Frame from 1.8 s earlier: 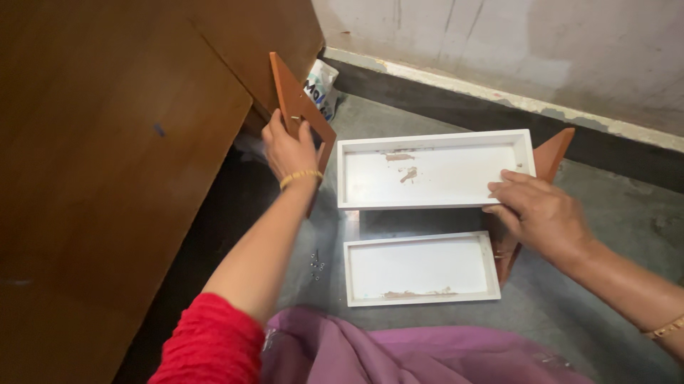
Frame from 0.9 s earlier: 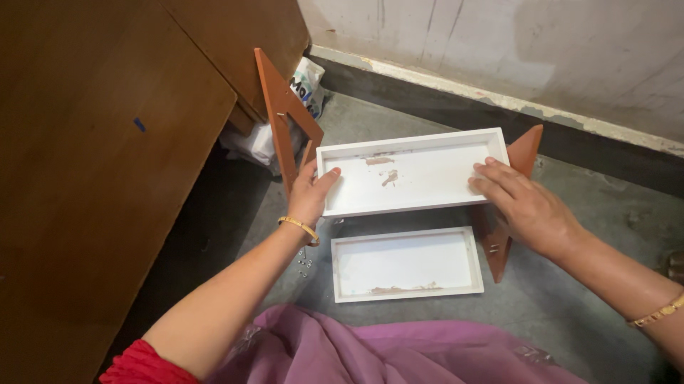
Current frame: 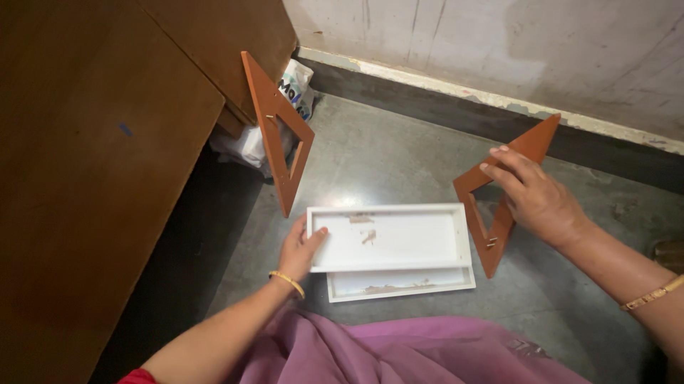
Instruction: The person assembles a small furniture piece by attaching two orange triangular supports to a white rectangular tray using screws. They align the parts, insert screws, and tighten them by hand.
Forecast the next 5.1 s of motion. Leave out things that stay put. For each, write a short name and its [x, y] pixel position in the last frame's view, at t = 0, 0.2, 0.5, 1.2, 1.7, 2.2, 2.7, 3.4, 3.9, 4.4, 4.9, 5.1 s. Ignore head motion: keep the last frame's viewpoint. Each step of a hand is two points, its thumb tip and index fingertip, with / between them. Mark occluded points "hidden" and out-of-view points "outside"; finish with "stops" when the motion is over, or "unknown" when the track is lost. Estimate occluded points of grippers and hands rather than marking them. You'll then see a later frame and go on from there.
orange triangular support: [502, 190] [502, 189] [500, 190] [495, 195] [493, 197] [469, 193] [408, 154] [247, 204] [193, 204] [191, 201] [209, 213] [228, 216]
long white rectangular tray: [388, 238] [394, 258] [394, 262] [387, 254] stops
small metal screw: hidden hidden hidden hidden hidden [472, 158] [392, 117] [259, 159] hidden hidden hidden hidden
small metal screw: hidden hidden hidden hidden hidden hidden hidden hidden [199, 207] [199, 206] [221, 218] [246, 220]
left hand: [324, 230]/[316, 213] [332, 246]/[326, 227] [333, 250]/[326, 235] [356, 236]/[332, 208] [517, 162]/[470, 126] [475, 160]/[456, 141] [379, 122]/[372, 101] [216, 190]/[213, 158] [170, 199]/[158, 172] [173, 195]/[157, 169] [197, 199]/[187, 172] [216, 201]/[213, 177]
right hand: [512, 193]/[486, 168] [509, 194]/[486, 168] [508, 195]/[484, 168] [504, 204]/[475, 184] [489, 221]/[477, 210] [497, 206]/[495, 197] [436, 147]/[433, 132] [270, 162]/[269, 152] [292, 269]/[292, 266] [302, 253]/[307, 256] [254, 235]/[254, 223] [248, 226]/[243, 211]

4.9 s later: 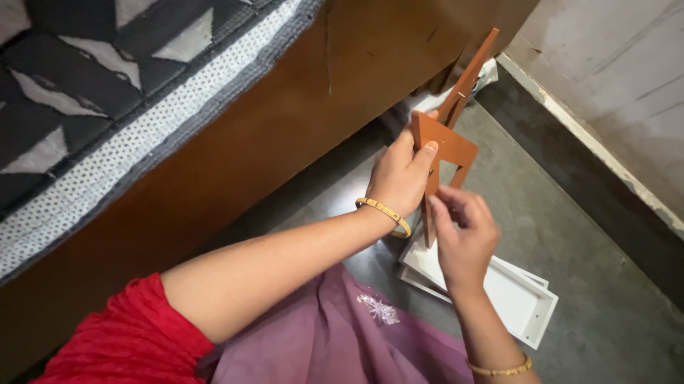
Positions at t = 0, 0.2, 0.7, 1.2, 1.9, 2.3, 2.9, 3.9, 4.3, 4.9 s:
orange triangular support: [442, 162] [447, 174] [448, 174] [446, 179] [441, 182] [442, 180] [446, 183] [439, 176] [438, 180] [446, 177]
small metal screw: [432, 171] [443, 187] [445, 191] [412, 266] hidden hidden hidden hidden hidden hidden
left hand: [433, 142]/[432, 111] [442, 154]/[441, 130] [446, 153]/[444, 133] [437, 144]/[437, 132] [429, 144]/[430, 125] [431, 143]/[432, 126] [436, 140]/[434, 123] [422, 138]/[422, 123] [422, 139]/[422, 131] [436, 231]/[428, 221]
right hand: [433, 202]/[440, 192] [441, 193]/[446, 177] [442, 194]/[446, 179] [392, 260]/[392, 252] [379, 247]/[377, 231] [428, 254]/[438, 245] [435, 245]/[442, 235] [376, 257]/[375, 258] [420, 263]/[445, 252] [434, 261]/[451, 243]

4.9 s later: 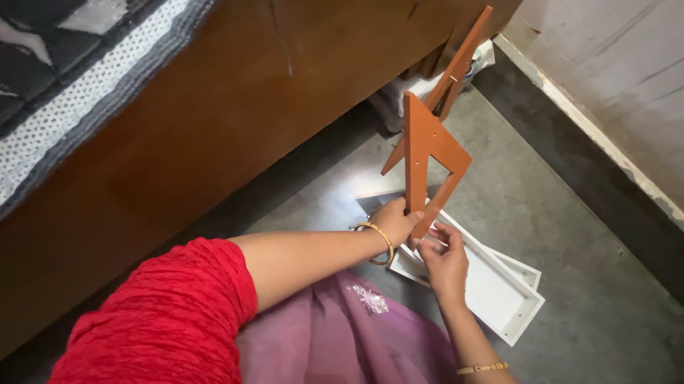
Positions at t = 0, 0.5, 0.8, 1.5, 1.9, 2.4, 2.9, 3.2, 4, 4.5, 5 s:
orange triangular support: [451, 83] [451, 83] [451, 83] [451, 83] [451, 83] [451, 83] [451, 83] [485, 70] [493, 78] [549, 108] outside
orange triangular support: [432, 160] [431, 161] [433, 163] [462, 140] [454, 142] [494, 173] [553, 210] [543, 211] [526, 214] [533, 214] [558, 246]
small metal screw: hidden hidden hidden hidden hidden hidden [464, 79] [465, 78] [464, 91] [507, 125] hidden
left hand: [421, 214]/[414, 205] [421, 215]/[413, 210] [420, 215]/[413, 210] [441, 188]/[433, 180] [436, 190]/[435, 184] [476, 209]/[481, 203] [440, 162]/[441, 156] [433, 116]/[426, 97] [434, 120]/[431, 111] [464, 146]/[461, 138] [518, 178]/[516, 173]
right hand: [419, 244]/[436, 226] [418, 242]/[431, 228] [425, 234]/[429, 227] [371, 252]/[369, 241] [369, 254]/[371, 245] [513, 225]/[499, 217] [589, 242]/[578, 234] [577, 237]/[566, 233] [558, 238]/[555, 238] [564, 223]/[580, 222] [549, 158]/[549, 151]

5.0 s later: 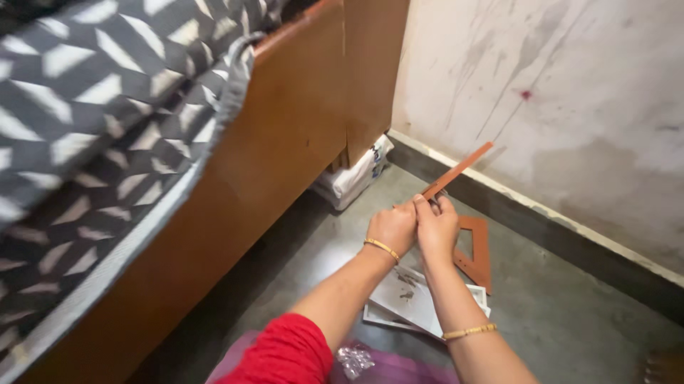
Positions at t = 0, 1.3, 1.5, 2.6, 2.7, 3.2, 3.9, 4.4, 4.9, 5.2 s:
orange triangular support: [447, 179] [453, 324] [453, 292] [432, 266] [427, 257] [407, 239] [420, 246] [420, 254] [431, 248] [451, 238]
small metal screw: hidden [422, 238] [433, 250] hidden hidden hidden hidden hidden hidden hidden
left hand: [413, 213]/[412, 210] [427, 241]/[417, 216] [448, 264]/[442, 248] [353, 271]/[350, 270] [344, 279]/[342, 279] [340, 291]/[339, 293] [403, 224]/[401, 217] [421, 228]/[413, 217] [346, 251]/[343, 249] [334, 294]/[331, 292]
right hand: [419, 196]/[423, 192] [438, 235]/[438, 211] [448, 223]/[448, 210] [446, 223]/[448, 216] [442, 222]/[443, 215] [420, 226]/[422, 218] [426, 228]/[428, 207] [424, 225]/[424, 211] [446, 226]/[450, 212] [473, 222]/[479, 208]

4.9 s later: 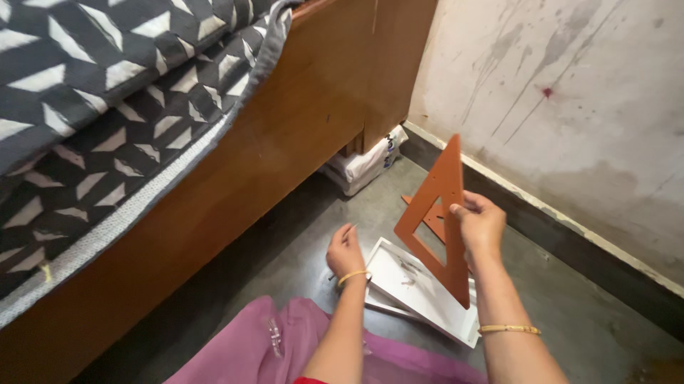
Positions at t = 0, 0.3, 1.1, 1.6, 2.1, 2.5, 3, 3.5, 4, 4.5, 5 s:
orange triangular support: [440, 220] [463, 217] [486, 229] [472, 228] [480, 228] [478, 232] [479, 233] [479, 230] [469, 215] [435, 209] [464, 239]
long white rectangular tray: [421, 289] [421, 289] [421, 289] [426, 287] [447, 293] [533, 322] [545, 330] [545, 330] [545, 330] [545, 330] [530, 324]
white rectangular tray: [415, 299] [415, 299] [415, 299] [415, 299] [450, 305] [516, 319] [518, 325] stops
left hand: [352, 227]/[349, 225] [336, 271]/[333, 269] [357, 260]/[355, 264] [377, 269]/[365, 267] [408, 281]/[390, 277] [479, 323]/[463, 311] [386, 291]/[376, 281] [386, 277]/[378, 265] [410, 240]/[398, 231] [447, 212]/[438, 191] [490, 262]/[518, 231]
right hand: [454, 208]/[459, 194] [480, 206]/[488, 193] [476, 221]/[475, 210] [442, 241]/[439, 226] [452, 238]/[451, 233] [470, 243]/[471, 238] [469, 252]/[471, 239] [467, 256]/[469, 237] [453, 237]/[459, 220] [436, 245]/[432, 229] [489, 354]/[487, 337]

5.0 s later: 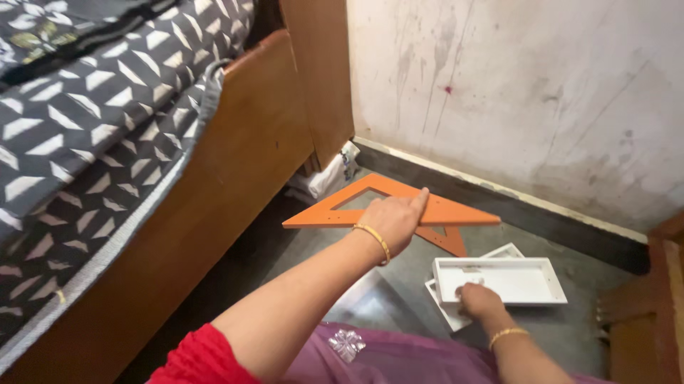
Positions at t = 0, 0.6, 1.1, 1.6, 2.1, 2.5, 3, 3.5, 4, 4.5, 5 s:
orange triangular support: [385, 205] [368, 177] [338, 202] [343, 206] [349, 216] [352, 218] [356, 222] [363, 224] [356, 223] stops
long white rectangular tray: [498, 281] [446, 210] [383, 258] [389, 250] [390, 255] [393, 253] [397, 253] [401, 253] [396, 254] [396, 255] [393, 258]
left hand: [406, 217]/[421, 189] [411, 192]/[408, 143] [379, 252]/[387, 189] [374, 240]/[389, 202] [384, 259]/[392, 209] [387, 254]/[393, 211] [396, 260]/[399, 213] [397, 261]/[403, 216] [387, 261]/[390, 212] [387, 265]/[391, 215] [389, 266]/[396, 215]
right hand: [463, 312]/[460, 299] [422, 213]/[431, 215] [373, 250]/[384, 237] [376, 254]/[385, 251] [381, 255]/[390, 253] [383, 256]/[391, 253] [405, 251]/[402, 250] [431, 206]/[421, 209] [418, 220]/[413, 209] [418, 224]/[416, 213] [404, 237]/[399, 207]

